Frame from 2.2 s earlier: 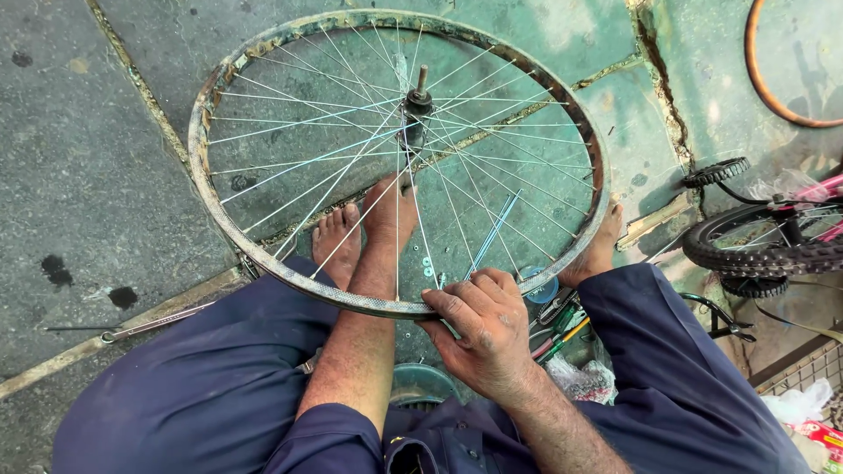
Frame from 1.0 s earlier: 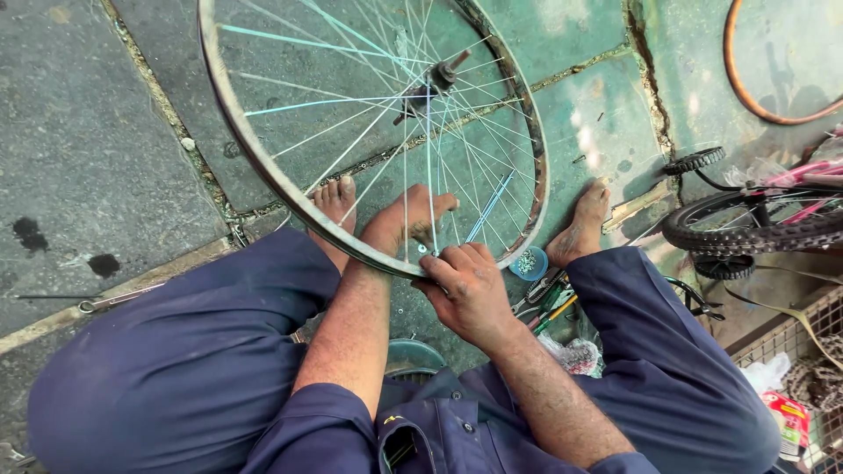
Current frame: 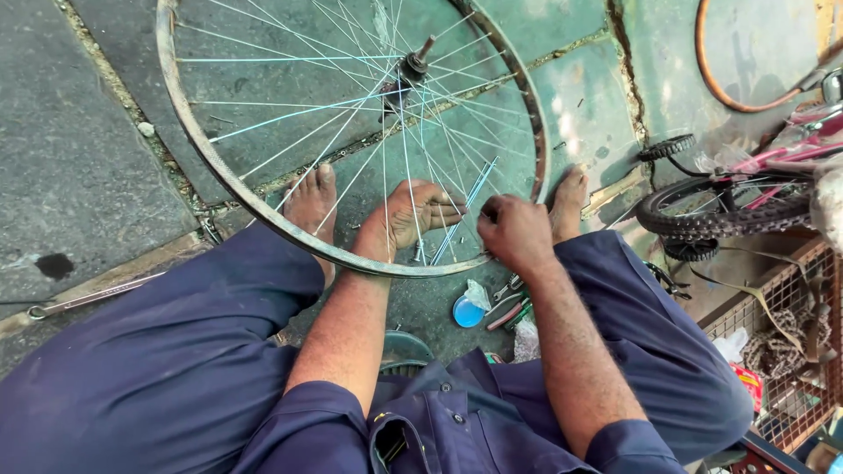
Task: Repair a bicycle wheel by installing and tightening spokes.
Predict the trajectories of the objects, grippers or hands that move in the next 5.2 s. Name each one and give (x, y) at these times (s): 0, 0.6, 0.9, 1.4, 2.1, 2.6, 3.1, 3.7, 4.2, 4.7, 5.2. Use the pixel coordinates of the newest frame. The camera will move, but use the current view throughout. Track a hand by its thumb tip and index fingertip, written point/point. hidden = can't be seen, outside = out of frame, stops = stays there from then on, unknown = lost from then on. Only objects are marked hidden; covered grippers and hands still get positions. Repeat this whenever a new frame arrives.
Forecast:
rusty spoked bicycle wheel: (369, 103) (373, 105) (371, 103) (379, 101) (386, 103) (402, 95) (405, 101) (400, 96) (402, 102) (412, 105) (403, 112)
left hand: (443, 191)/(451, 198) (452, 198)/(469, 190) (444, 200)/(457, 180) (410, 171)/(417, 174) (407, 219)/(414, 217) (228, 164)/(255, 159) (318, 153)/(297, 139) (404, 159)/(398, 130) (401, 172)/(407, 144) (434, 193)/(418, 199) (415, 225)/(404, 219)
right hand: (483, 223)/(487, 217) (486, 222)/(494, 222) (478, 232)/(478, 228) (479, 219)/(477, 211) (409, 151)/(407, 163) (413, 142)/(421, 165) (385, 188)/(396, 195) (489, 195)/(508, 187) (516, 192)/(517, 192) (521, 188)/(525, 183) (520, 185)/(525, 179)

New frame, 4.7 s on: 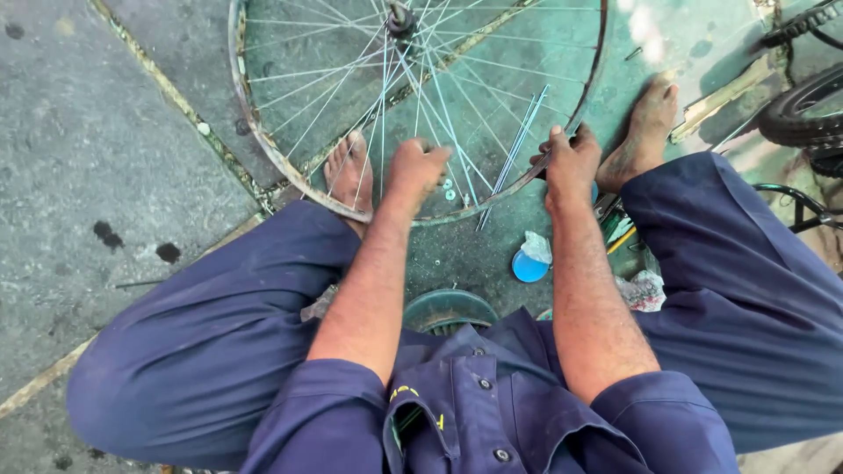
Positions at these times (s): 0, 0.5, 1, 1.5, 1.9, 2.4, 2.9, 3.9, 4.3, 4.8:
rusty spoked bicycle wheel: (412, 63) (407, 73) (396, 86) (397, 109) (388, 108) (365, 100) (367, 107) (366, 111) (355, 100) (380, 62)
left hand: (451, 154)/(437, 163) (440, 191)/(430, 186) (443, 193)/(435, 189) (442, 196)/(439, 191) (447, 192)/(435, 190) (439, 180)/(431, 173) (450, 178)/(448, 164) (463, 170)/(462, 160) (463, 169)/(461, 161) (493, 173)/(487, 166)
right hand: (553, 130)/(560, 123) (551, 127)/(560, 118) (543, 133)/(544, 133) (539, 141)/(542, 138) (549, 109)/(550, 111) (584, 155)/(582, 156) (497, 188)/(504, 183) (498, 177)/(504, 177) (533, 172)/(538, 166) (502, 191)/(502, 193)

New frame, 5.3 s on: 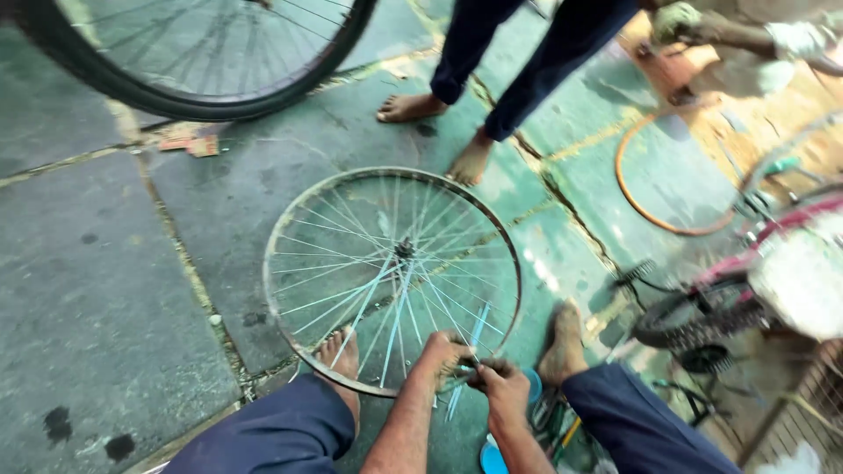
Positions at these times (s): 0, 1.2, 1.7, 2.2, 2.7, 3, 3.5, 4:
rusty spoked bicycle wheel: (395, 270) (384, 255) (384, 258) (374, 278) (383, 276) (391, 274) (392, 281) (390, 283)
right hand: (483, 366)/(483, 361) (477, 350)/(482, 342) (472, 348)/(476, 349) (483, 391)/(487, 389) (514, 381)/(510, 375) (524, 372)/(522, 366) (521, 372)/(519, 368) (520, 380)/(521, 367)

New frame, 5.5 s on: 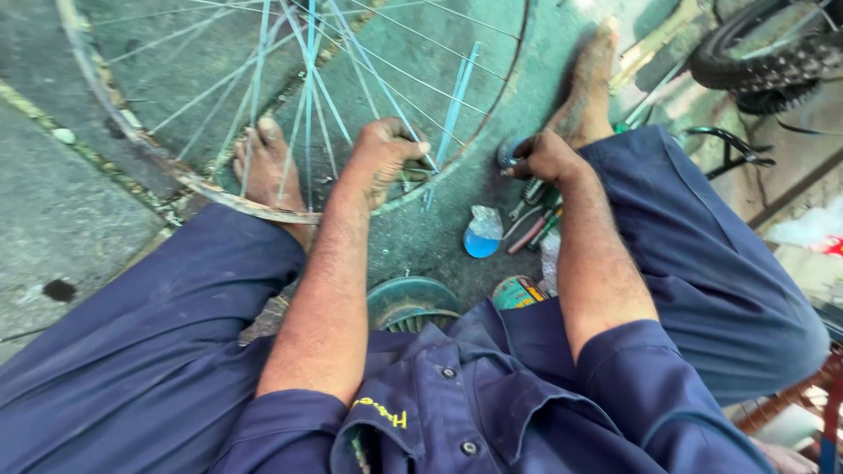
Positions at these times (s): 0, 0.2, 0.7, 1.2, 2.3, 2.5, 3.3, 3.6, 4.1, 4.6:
rusty spoked bicycle wheel: (296, 59) (291, 64) (285, 81) (281, 96) (284, 112) (283, 113) (282, 99) (276, 74) (282, 81) (285, 85)
handful of silver spoke nipples: hidden (509, 169) (487, 175) (454, 178) stops
single silver spoke nipple: hidden hidden hidden hidden hidden hidden (475, 174) (458, 168) (438, 161) (437, 161)
left hand: (425, 148)/(423, 142) (421, 146)/(418, 141) (420, 141)/(417, 137) (415, 140)/(412, 136) (413, 139)/(408, 135) (413, 139)/(409, 134) (411, 137)/(411, 133) (416, 132)/(413, 128) (420, 132)/(417, 128) (423, 130)/(418, 127)
right hand: (510, 175)/(517, 158) (510, 173)/(515, 158) (485, 184)/(484, 172) (470, 179)/(470, 164) (465, 193)/(466, 184) (460, 192)/(457, 184) (479, 175)/(477, 168) (465, 170)/(462, 161) (444, 166)/(446, 160) (442, 165)/(446, 159)

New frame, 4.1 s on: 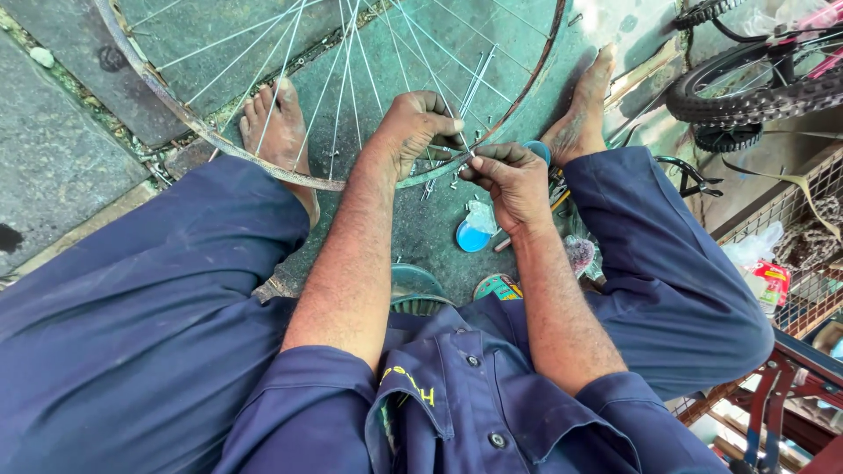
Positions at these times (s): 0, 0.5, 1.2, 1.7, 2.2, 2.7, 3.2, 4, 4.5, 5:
rusty spoked bicycle wheel: (332, 50) (333, 55) (340, 59) (343, 64) stops

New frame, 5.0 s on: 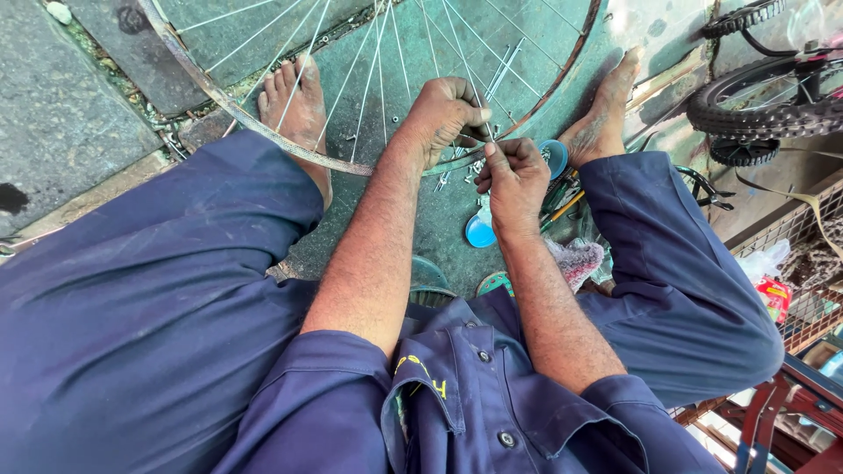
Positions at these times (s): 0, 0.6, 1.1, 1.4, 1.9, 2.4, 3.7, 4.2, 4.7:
rusty spoked bicycle wheel: (370, 45) (374, 45) (374, 46) (375, 46) (373, 47) (367, 38) outside outside outside
single silver spoke nipple: (493, 142) (496, 135) (491, 139) (491, 139) (488, 149) hidden hidden (619, 110) (604, 68)
left hand: (488, 113)/(483, 109) (488, 113)/(484, 109) (488, 113)/(483, 109) (487, 114)/(482, 110) (485, 114)/(481, 110) (480, 118)/(475, 109) (510, 122)/(509, 112) outside (619, 20)/(608, 12)
right hand: (490, 144)/(493, 151) (496, 140)/(492, 148) (493, 142)/(491, 149) (492, 143)/(493, 147) (484, 152)/(494, 152) (510, 149)/(517, 148) (532, 138)/(532, 129) (620, 119)/(627, 100) (599, 80)/(611, 68)

